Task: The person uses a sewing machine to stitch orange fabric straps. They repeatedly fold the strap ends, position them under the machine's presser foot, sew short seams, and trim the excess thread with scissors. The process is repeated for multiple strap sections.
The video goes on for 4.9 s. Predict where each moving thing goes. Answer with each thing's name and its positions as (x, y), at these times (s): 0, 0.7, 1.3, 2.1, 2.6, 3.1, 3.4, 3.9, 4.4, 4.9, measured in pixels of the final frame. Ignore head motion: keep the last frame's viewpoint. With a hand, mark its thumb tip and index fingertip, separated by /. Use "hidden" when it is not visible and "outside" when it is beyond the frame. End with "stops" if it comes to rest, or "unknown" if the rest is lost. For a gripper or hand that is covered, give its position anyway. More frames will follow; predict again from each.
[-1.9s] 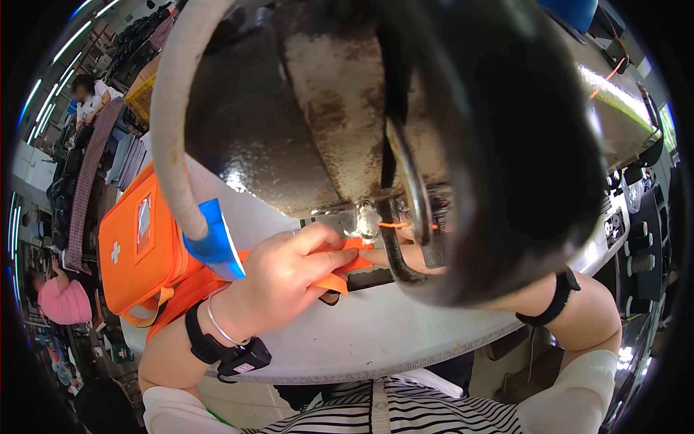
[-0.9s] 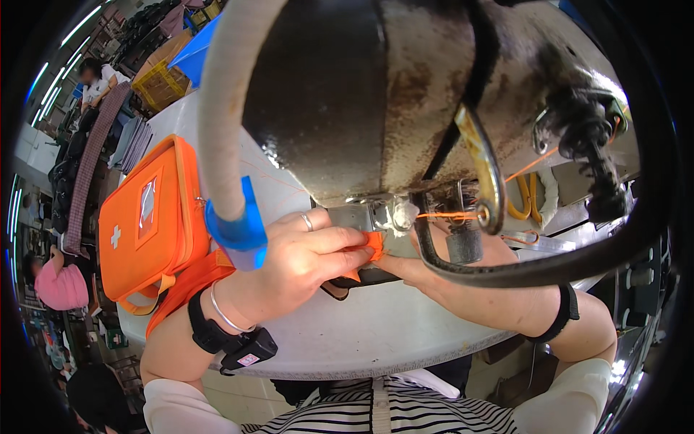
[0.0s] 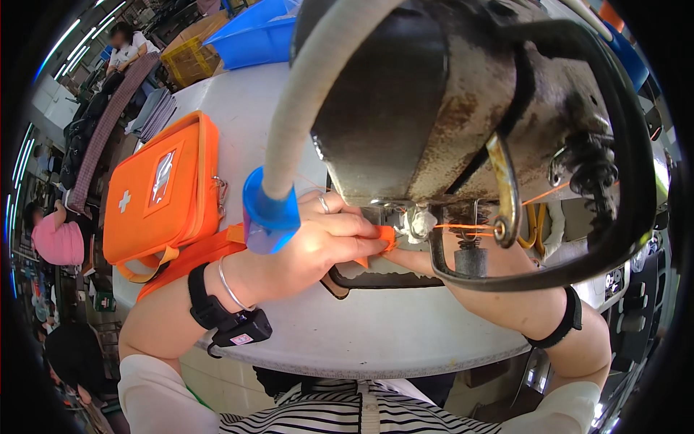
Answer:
orange fabric strap: (226, 243) (224, 242) (229, 235) (234, 230) (211, 240) (208, 248) (231, 230) stops
left hand: (350, 264)/(378, 249) (356, 261)/(373, 247) (357, 248)/(375, 239) (357, 237)/(381, 233) (341, 231)/(372, 223) (340, 235)/(356, 224) (351, 236)/(377, 231) (358, 233)/(379, 227) (367, 231)/(375, 224) (366, 232)/(373, 220)
right hand: (430, 264)/(418, 255) (452, 273)/(443, 261) (461, 264)/(455, 254) (455, 218)/(446, 226) (448, 256)/(440, 257) (448, 253)/(437, 249) (444, 254)/(446, 250) (468, 260)/(461, 257) (452, 252)/(435, 245) (450, 256)/(450, 258)

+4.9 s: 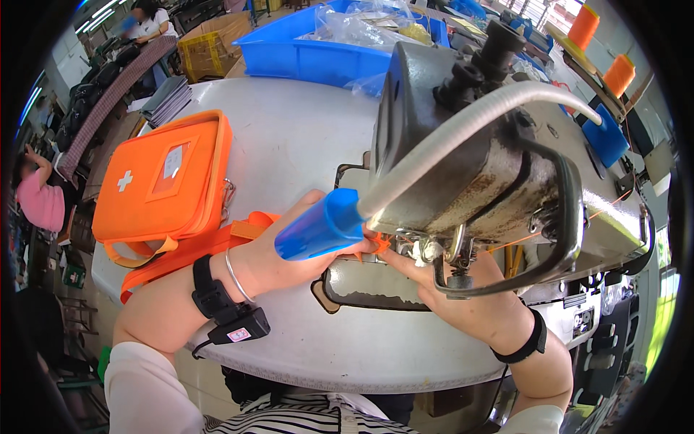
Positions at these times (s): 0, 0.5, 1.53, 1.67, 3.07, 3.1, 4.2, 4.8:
orange fabric strap: (236, 231) (238, 232) (235, 237) (233, 235) (231, 233) (231, 231) (230, 229) (276, 313)
metal thread snips: hidden hidden hidden hidden (461, 296) (461, 296) (461, 296) (452, 314)
black sewing machine handwheel: (644, 233) (644, 233) (644, 233) (644, 233) (639, 239) (642, 240) (647, 256) (647, 256)
left hand: (361, 254)/(368, 245) (361, 257)/(370, 243) (346, 263)/(372, 251) (344, 259)/(370, 247) (373, 224)/(373, 210) (376, 223)/(374, 209) (262, 188)/(267, 172) (326, 300)/(333, 297)
right hand: (433, 285)/(433, 286) (440, 276)/(402, 253) (421, 279)/(408, 270) (421, 280)/(409, 271) (636, 257)/(642, 246) (630, 267)/(639, 254) (614, 270)/(619, 260) (460, 330)/(463, 321)

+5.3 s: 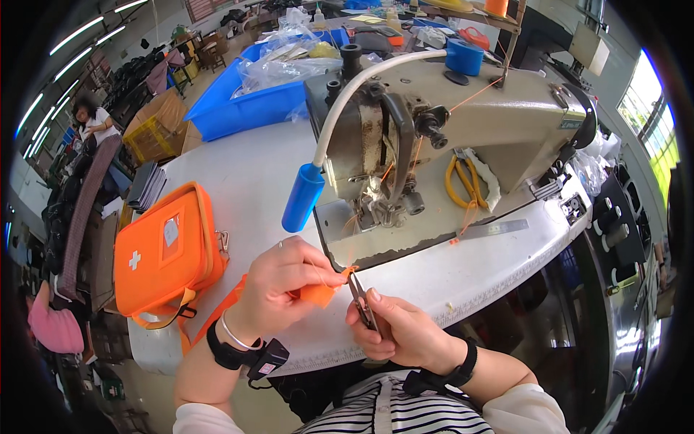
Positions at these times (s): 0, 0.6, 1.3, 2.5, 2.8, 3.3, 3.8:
orange fabric strap: (314, 293) (328, 293) (309, 302) (342, 307) (354, 308) (360, 322) (358, 338)
metal thread snips: (363, 304) (374, 291) (379, 286) (385, 322) (387, 304) (391, 322) (393, 330)
left hand: (323, 289)/(341, 278) (329, 299)/(349, 291) (340, 281)/(342, 249) (339, 309)/(337, 297) (340, 316)/(341, 308) (345, 325)/(347, 321) (349, 336)/(348, 332)
right hand: (372, 288)/(352, 321) (378, 275)/(372, 310) (374, 302)/(376, 301) (367, 314)/(366, 303) (383, 320)/(383, 292) (384, 341)/(389, 314) (386, 351)/(393, 326)

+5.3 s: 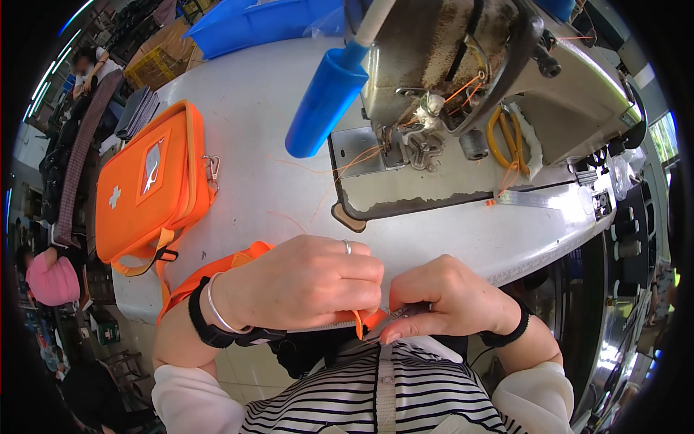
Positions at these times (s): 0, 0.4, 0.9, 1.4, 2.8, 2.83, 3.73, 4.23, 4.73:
orange fabric strap: (358, 319) (336, 251) (338, 248) (345, 252) (290, 258) (289, 258) (291, 260) (309, 223) (251, 236)
metal thread snips: (399, 317) (428, 262) (404, 258) (429, 240) (490, 190) stops
left hand: (358, 315)/(358, 309) (359, 256)/(356, 238) (363, 263)/(360, 247) (361, 269)/(362, 249) (320, 245)/(343, 212) (317, 236)/(339, 207) (319, 179)/(326, 191) (323, 237)/(357, 190) (374, 246)/(383, 232)
right hand: (386, 346)/(403, 313) (403, 278)/(437, 261) (381, 272)/(418, 261) (409, 250)/(437, 250) (380, 246)/(389, 252) (380, 249)/(388, 254) (383, 246)/(391, 251) (392, 217)/(388, 226) (394, 225)/(391, 226)

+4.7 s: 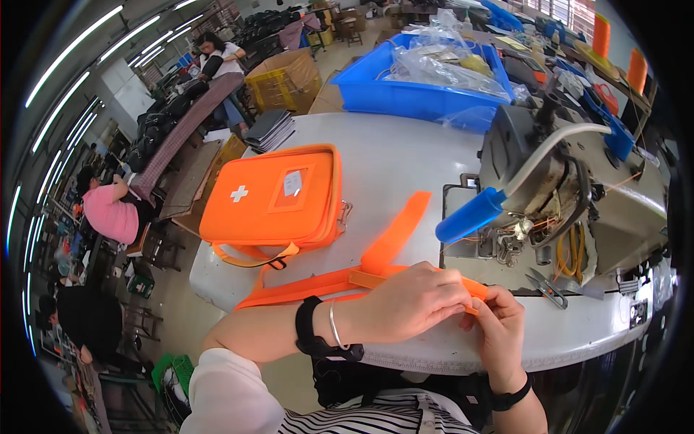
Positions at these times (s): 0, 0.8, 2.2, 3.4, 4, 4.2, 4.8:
orange fabric strap: (363, 277) (367, 260) (385, 248) (378, 251) (381, 227) (382, 222) (394, 223)
left hand: (455, 310)/(465, 302) (434, 314)/(439, 306) (450, 299)/(472, 259) (451, 282)/(451, 270) (461, 262)/(463, 256) (455, 271)/(460, 259) (456, 271)/(463, 266)
right hand: (471, 300)/(469, 300) (482, 302)/(482, 300) (467, 304)/(457, 293) (471, 289)/(461, 292) (509, 290)/(482, 272) (510, 289)/(484, 272) (502, 304)/(503, 307)

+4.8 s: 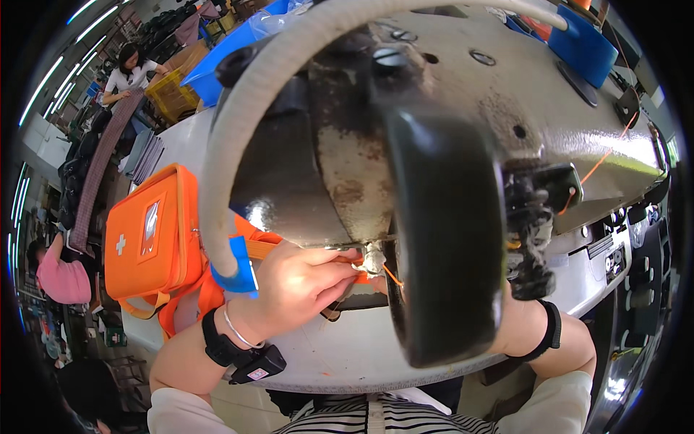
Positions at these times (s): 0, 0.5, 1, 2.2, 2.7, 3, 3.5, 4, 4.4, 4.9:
orange fabric strap: (255, 239) (258, 240) (272, 236) (235, 241) (240, 230) (242, 228) (242, 228) (239, 224) (244, 219) (251, 210)
black sewing machine handwheel: (666, 178) (666, 178) (666, 178) (666, 178) (666, 178) (666, 178) (666, 178) (666, 178) (666, 178) (657, 166)
left hand: (349, 278)/(355, 272) (350, 280)/(361, 270) (342, 275)/(361, 266) (345, 282)/(366, 268) (339, 262)/(363, 251) (346, 261)/(363, 248) (350, 259)/(363, 246) (356, 245)/(359, 228) (345, 231)/(353, 219) (355, 208)/(357, 195)
right hand: (426, 304)/(429, 306) (428, 297)/(429, 299) (441, 293)/(443, 289) (430, 278)/(415, 266) (424, 258)/(387, 247) (438, 257)/(391, 243) (431, 263)/(379, 240) (458, 297)/(422, 272) unknown

